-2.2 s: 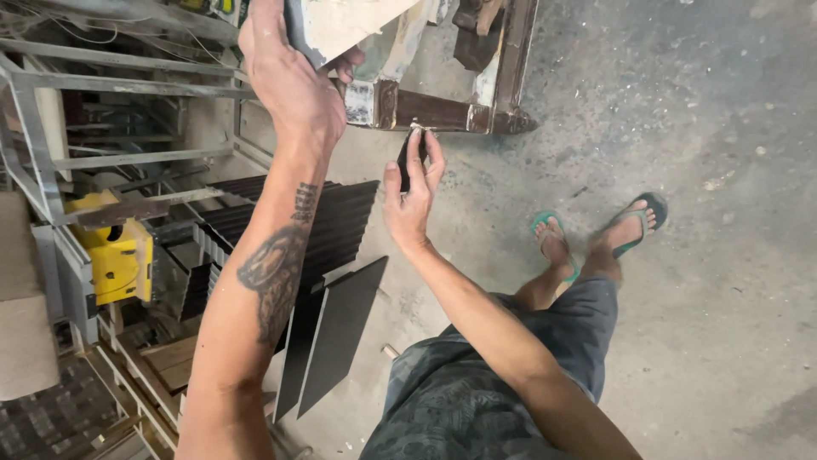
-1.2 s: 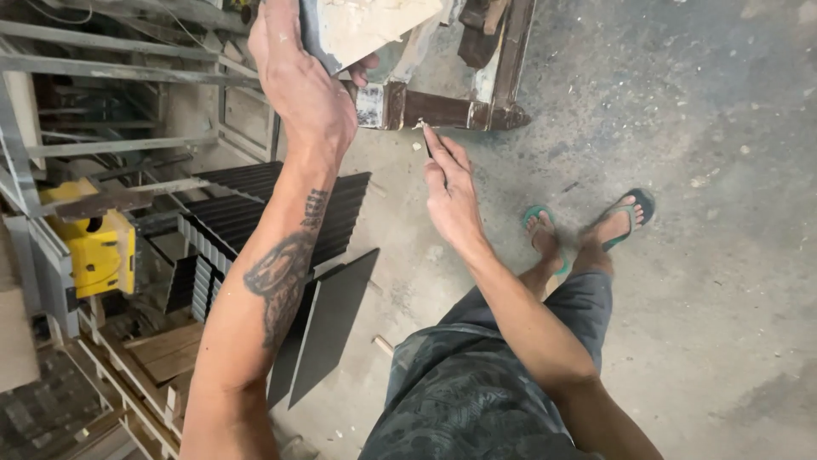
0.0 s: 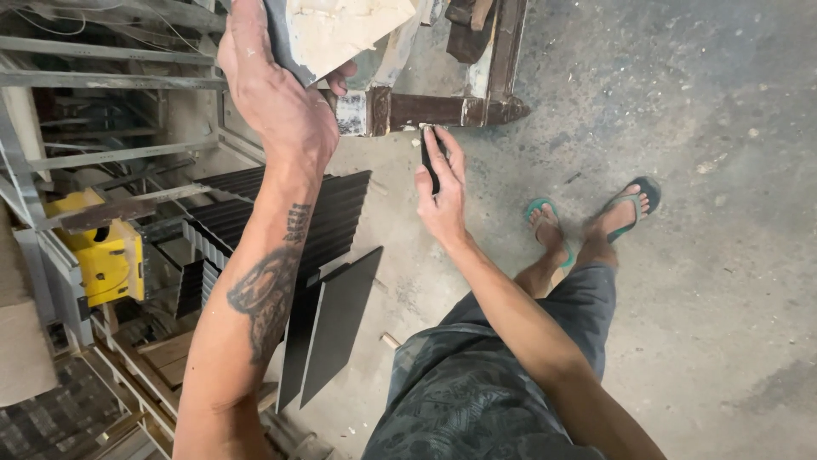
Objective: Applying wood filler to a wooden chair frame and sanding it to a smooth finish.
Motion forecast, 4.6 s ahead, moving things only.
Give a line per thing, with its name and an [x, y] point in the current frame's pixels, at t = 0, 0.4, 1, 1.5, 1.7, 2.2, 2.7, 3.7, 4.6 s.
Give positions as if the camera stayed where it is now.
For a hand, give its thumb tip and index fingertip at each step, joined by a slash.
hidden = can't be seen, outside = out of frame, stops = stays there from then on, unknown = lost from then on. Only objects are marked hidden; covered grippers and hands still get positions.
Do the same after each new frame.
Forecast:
black-handled putty scraper: [428, 153] [438, 158] [453, 141] [446, 143] [443, 152] [430, 153] [428, 152] [420, 169] [407, 163]
left hand: [248, 10]/outside [241, 7]/[267, 7] [238, 0]/[264, 6] outside/[271, 5] [240, 1]/outside [240, 2]/[268, 2] [243, 7]/[275, 5] [237, 4]/[264, 4] [248, 11]/outside
right hand: [425, 166]/[427, 132] [432, 171]/[439, 137] [454, 149]/[442, 123] [450, 150]/[431, 127] [449, 160]/[426, 140] [425, 168]/[425, 137] [422, 167]/[423, 134] [422, 182]/[415, 150] [394, 179]/[398, 144]

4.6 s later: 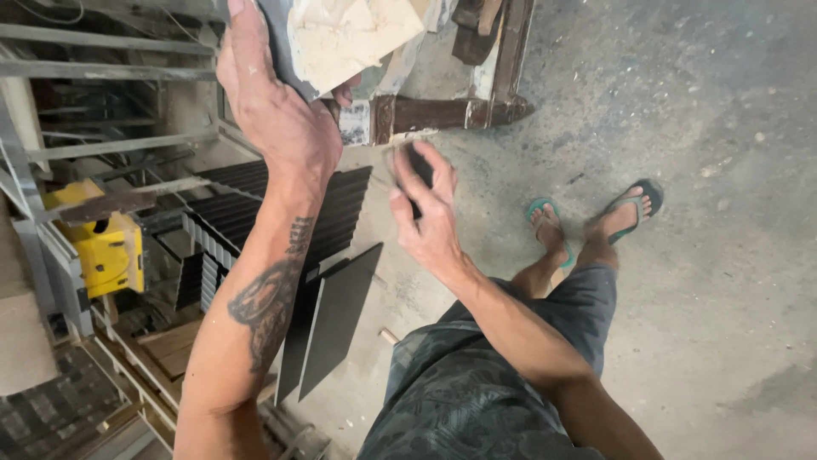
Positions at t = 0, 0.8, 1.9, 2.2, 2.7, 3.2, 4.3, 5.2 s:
wide metal scraper plate with beige filler: [334, 32] [330, 31] [314, 26] [317, 25] [286, 10] [281, 10] [233, 67] [228, 66]
black-handled putty scraper: [408, 174] [404, 163] [467, 150] [453, 149] [471, 135] [472, 135] [461, 152] [464, 148]
left hand: [248, 29]/outside [252, 37]/outside [253, 20]/[282, 17] [256, 16]/[303, 24] [254, 18]/outside [242, 37]/[250, 3] [268, 100]/[172, 75] [259, 115]/[198, 76]
right hand: [395, 190]/[399, 154] [402, 182]/[399, 144] [468, 156]/[479, 134] [440, 154]/[460, 130] [471, 154]/[467, 128] [473, 159]/[472, 134] [457, 162]/[466, 138] [464, 162]/[463, 133]

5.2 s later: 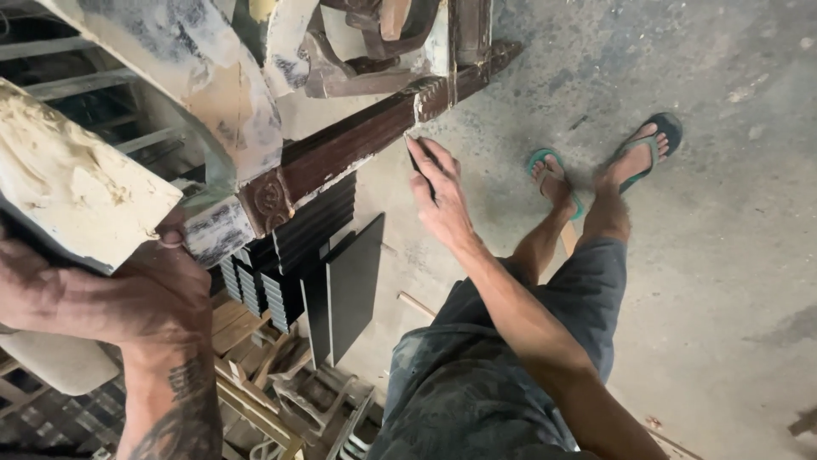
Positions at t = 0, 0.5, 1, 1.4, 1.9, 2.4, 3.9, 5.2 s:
wide metal scraper plate with beige filler: [61, 176] [59, 199] [56, 194] [63, 179] [55, 169] [52, 166] [58, 155] [73, 151]
black-handled putty scraper: [415, 158] [413, 155] [415, 172] [407, 164] [419, 141] [396, 172] [412, 166] [435, 146]
left hand: [117, 228]/[31, 193] [45, 259]/[40, 184] [91, 240]/[1, 189] [133, 223]/[6, 192] outside outside [31, 225]/outside [13, 250]/outside
right hand: [417, 176]/[411, 141] [409, 172]/[409, 141] [411, 186]/[405, 156] [392, 188]/[389, 157] [427, 168]/[418, 134] [399, 191]/[390, 154] [416, 186]/[409, 152] [443, 155]/[425, 131]

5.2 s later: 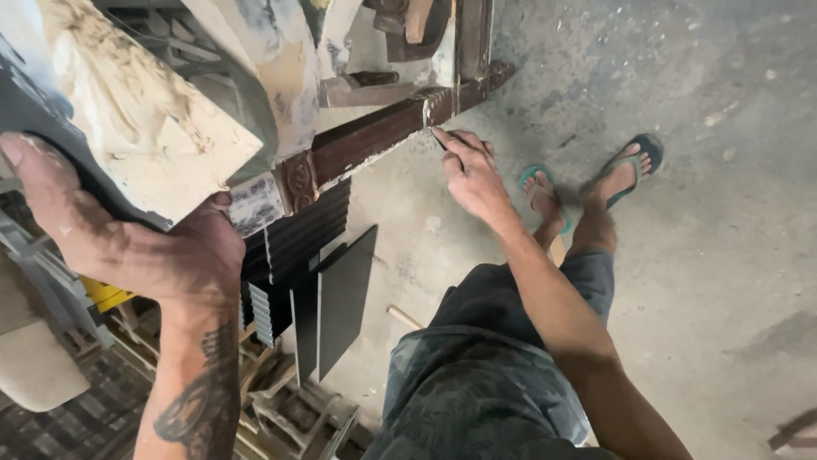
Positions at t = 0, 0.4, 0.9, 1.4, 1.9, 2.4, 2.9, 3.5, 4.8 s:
wide metal scraper plate with beige filler: [125, 112] [122, 116] [125, 119] outside [513, 294] outside hidden hidden hidden
black-handled putty scraper: [444, 144] [435, 140] [432, 152] [599, 262] outside outside outside hidden hidden
left hand: [62, 202]/[18, 145] [67, 197]/[18, 150] [59, 193]/[40, 148] [10, 268]/[40, 222] [423, 308]/[443, 206] outside unknown
right hand: [452, 153]/[435, 130] [444, 148]/[425, 131] [446, 158]/[418, 145] [603, 298]/[580, 232] outside outside unknown

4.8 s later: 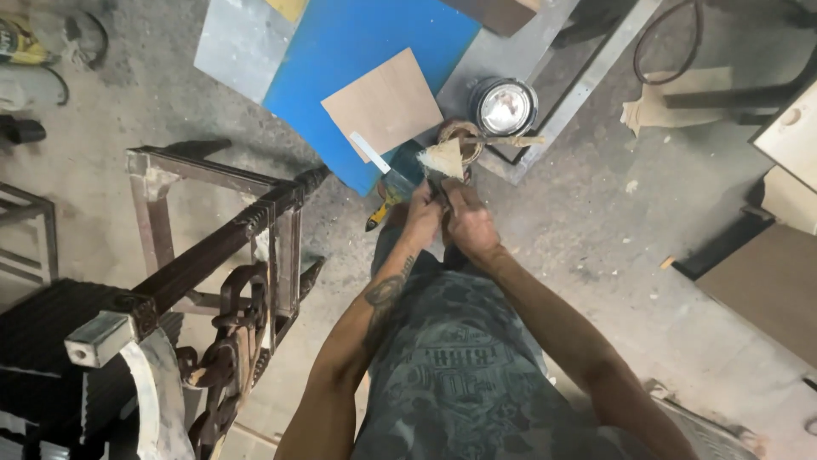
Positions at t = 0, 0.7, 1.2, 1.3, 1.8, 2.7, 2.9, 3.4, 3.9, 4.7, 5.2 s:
wide metal scraper plate with beige filler: [439, 164] [443, 163] [438, 151] [440, 159] [463, 186] [470, 187] [470, 184] [456, 196] [450, 205] [439, 195] [443, 225]
black-handled putty scraper: [443, 194] [444, 196] [487, 194] [486, 199] [508, 192] [526, 179] [507, 194] [493, 206] [508, 183] [506, 202] [494, 205]
left hand: [448, 194]/[455, 183] [456, 181]/[462, 177] [438, 174]/[431, 160] [435, 166]/[427, 155] [454, 190]/[461, 166] [466, 187]/[468, 164] [463, 181]/[462, 160] [449, 190]/[449, 157] [438, 199]/[433, 161] [414, 173]/[418, 161] [403, 196]/[407, 178]
right hand: [446, 202]/[445, 190] [451, 212]/[444, 194] [493, 193]/[489, 196] [492, 194]/[486, 202] [494, 188]/[495, 203] [530, 195]/[527, 188] [521, 215]/[511, 197] [515, 247]/[493, 218] [528, 211]/[497, 192] [488, 242]/[481, 223] [495, 222]/[488, 190]

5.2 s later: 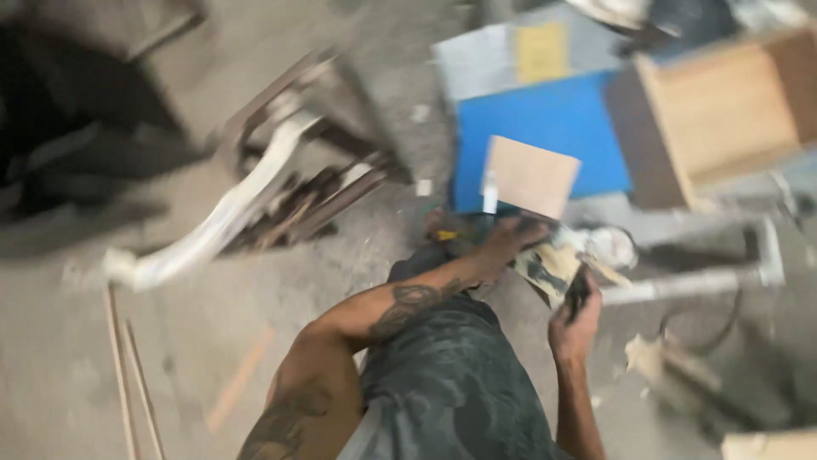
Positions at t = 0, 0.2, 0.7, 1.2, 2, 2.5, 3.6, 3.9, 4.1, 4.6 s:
wide metal scraper plate with beige filler: [546, 266] [513, 247] [411, 251] [330, 284] [290, 325] [278, 303] [264, 331] [258, 331] stops
black-handled putty scraper: [580, 289] [558, 279] [493, 245] [398, 309] [380, 323] [277, 339] [290, 344] [287, 345] [275, 354] [292, 350]
left hand: [549, 223]/[549, 219] [490, 221]/[493, 226] [386, 230]/[393, 235] [300, 283]/[323, 276] [266, 328]/[277, 327] [251, 304]/[271, 293] [244, 330]/[261, 317] [235, 323]/[253, 314] [235, 326]/[253, 319] [237, 328]/[255, 322]
right hand: [569, 300]/[585, 276] [561, 290]/[568, 267] [501, 261]/[502, 242] [396, 301]/[395, 276] [372, 326]/[382, 309] [272, 354]/[273, 336] [305, 375]/[278, 349] [295, 372]/[273, 351] [280, 376]/[261, 357] [296, 372]/[277, 352]

